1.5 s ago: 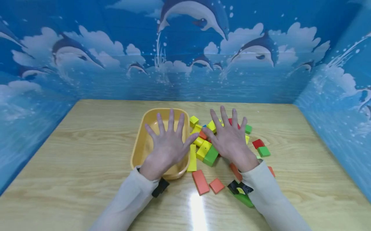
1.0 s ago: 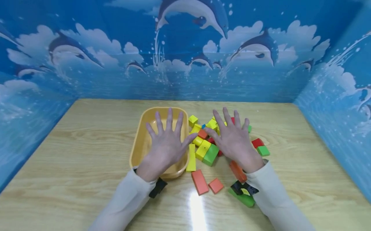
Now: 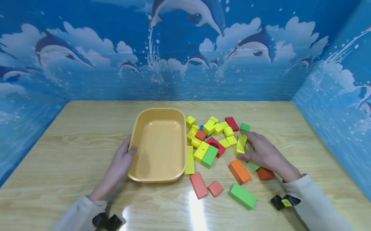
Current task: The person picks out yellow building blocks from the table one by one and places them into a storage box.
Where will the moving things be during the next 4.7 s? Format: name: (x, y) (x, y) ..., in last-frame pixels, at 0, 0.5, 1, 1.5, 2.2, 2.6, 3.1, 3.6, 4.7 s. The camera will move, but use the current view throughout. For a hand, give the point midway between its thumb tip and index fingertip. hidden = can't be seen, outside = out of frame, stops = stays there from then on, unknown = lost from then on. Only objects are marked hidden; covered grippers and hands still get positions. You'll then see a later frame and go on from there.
yellow arch block: (242, 144) (245, 143) (228, 137) (181, 146) (158, 162) stops
yellow cube block: (209, 128) (209, 128) (209, 128) (209, 128) (209, 128) (209, 128) (208, 127) (207, 126) (168, 158)
left hand: (133, 140) (131, 152) (130, 155) stops
right hand: (238, 144) (242, 142) (226, 136) (177, 145) (153, 165) (154, 166) (181, 135) (204, 131) (167, 159)

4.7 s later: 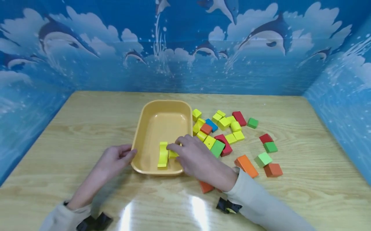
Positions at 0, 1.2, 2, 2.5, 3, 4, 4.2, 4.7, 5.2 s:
yellow cube block: (173, 153) (171, 166) stops
yellow rectangular block with a hole: (209, 142) (209, 142) (206, 149) (205, 147) (205, 145) (172, 149) (172, 150) (173, 151) (174, 148)
right hand: (173, 154) (169, 162) (206, 143) (204, 149) (205, 146) (173, 151) (172, 153) (172, 152) (221, 121)

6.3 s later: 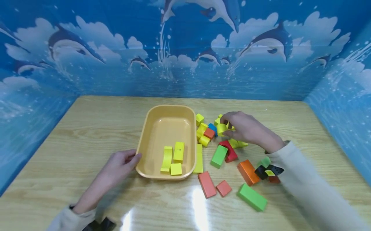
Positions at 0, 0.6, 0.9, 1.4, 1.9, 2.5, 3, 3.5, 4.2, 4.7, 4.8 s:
yellow cylinder block: (221, 130) (183, 138) (160, 149) (154, 165) (152, 164) (149, 164) stops
flat yellow square block: (242, 143) (242, 143) (242, 143) (242, 143) (242, 143) (242, 143) (242, 143) (243, 142) (230, 135) (181, 138) (169, 145)
right hand: (222, 131) (182, 139) (160, 151) (150, 166) (150, 166) (200, 122) (246, 142) (244, 143) (231, 137) (183, 141) (172, 147)

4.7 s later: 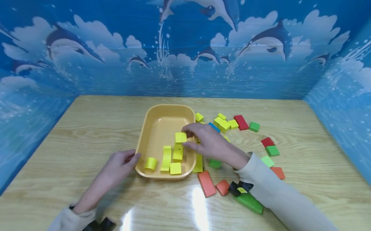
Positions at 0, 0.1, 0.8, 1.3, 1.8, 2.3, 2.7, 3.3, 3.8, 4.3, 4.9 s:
flat yellow square block: (181, 137) (169, 145) (158, 163) (155, 164) stops
yellow cube block: (224, 126) (224, 126) (224, 126) (224, 126) (225, 126) (225, 125) (225, 126) (210, 119) (155, 139) (152, 150) (153, 151)
right hand: (182, 141) (171, 147) (157, 166) (162, 157) (207, 123) (223, 125) (223, 126) (207, 120) (154, 141) (150, 152) (157, 145)

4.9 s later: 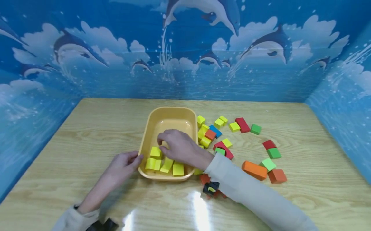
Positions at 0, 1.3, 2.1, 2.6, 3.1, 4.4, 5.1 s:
small yellow block: (219, 123) (219, 124) (212, 120) (187, 149) (187, 165) stops
flat yellow square block: (227, 143) (227, 143) (227, 143) (227, 143) (227, 143) hidden (243, 140)
red arch block: (225, 150) (225, 150) (225, 150) (225, 150) (225, 150) (232, 143) (240, 149)
right hand: (159, 146) (222, 122) (209, 122) (185, 152) (186, 159) (227, 144) (242, 142)

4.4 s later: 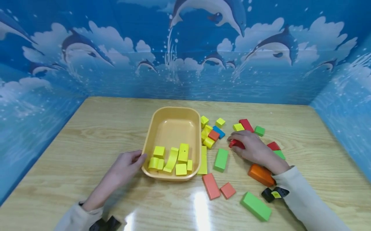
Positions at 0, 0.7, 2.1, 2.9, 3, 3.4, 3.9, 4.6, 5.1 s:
flat yellow square block: hidden (247, 141) (194, 147) stops
small yellow square block: (238, 127) (238, 127) (238, 127) (238, 127) (238, 127) (238, 128) (239, 129) (235, 129) (179, 132)
red arch block: (236, 144) (244, 150) stops
right hand: (230, 145) (245, 143) (189, 150) (192, 150) (192, 151) (217, 128) (238, 132) (232, 129) (177, 133)

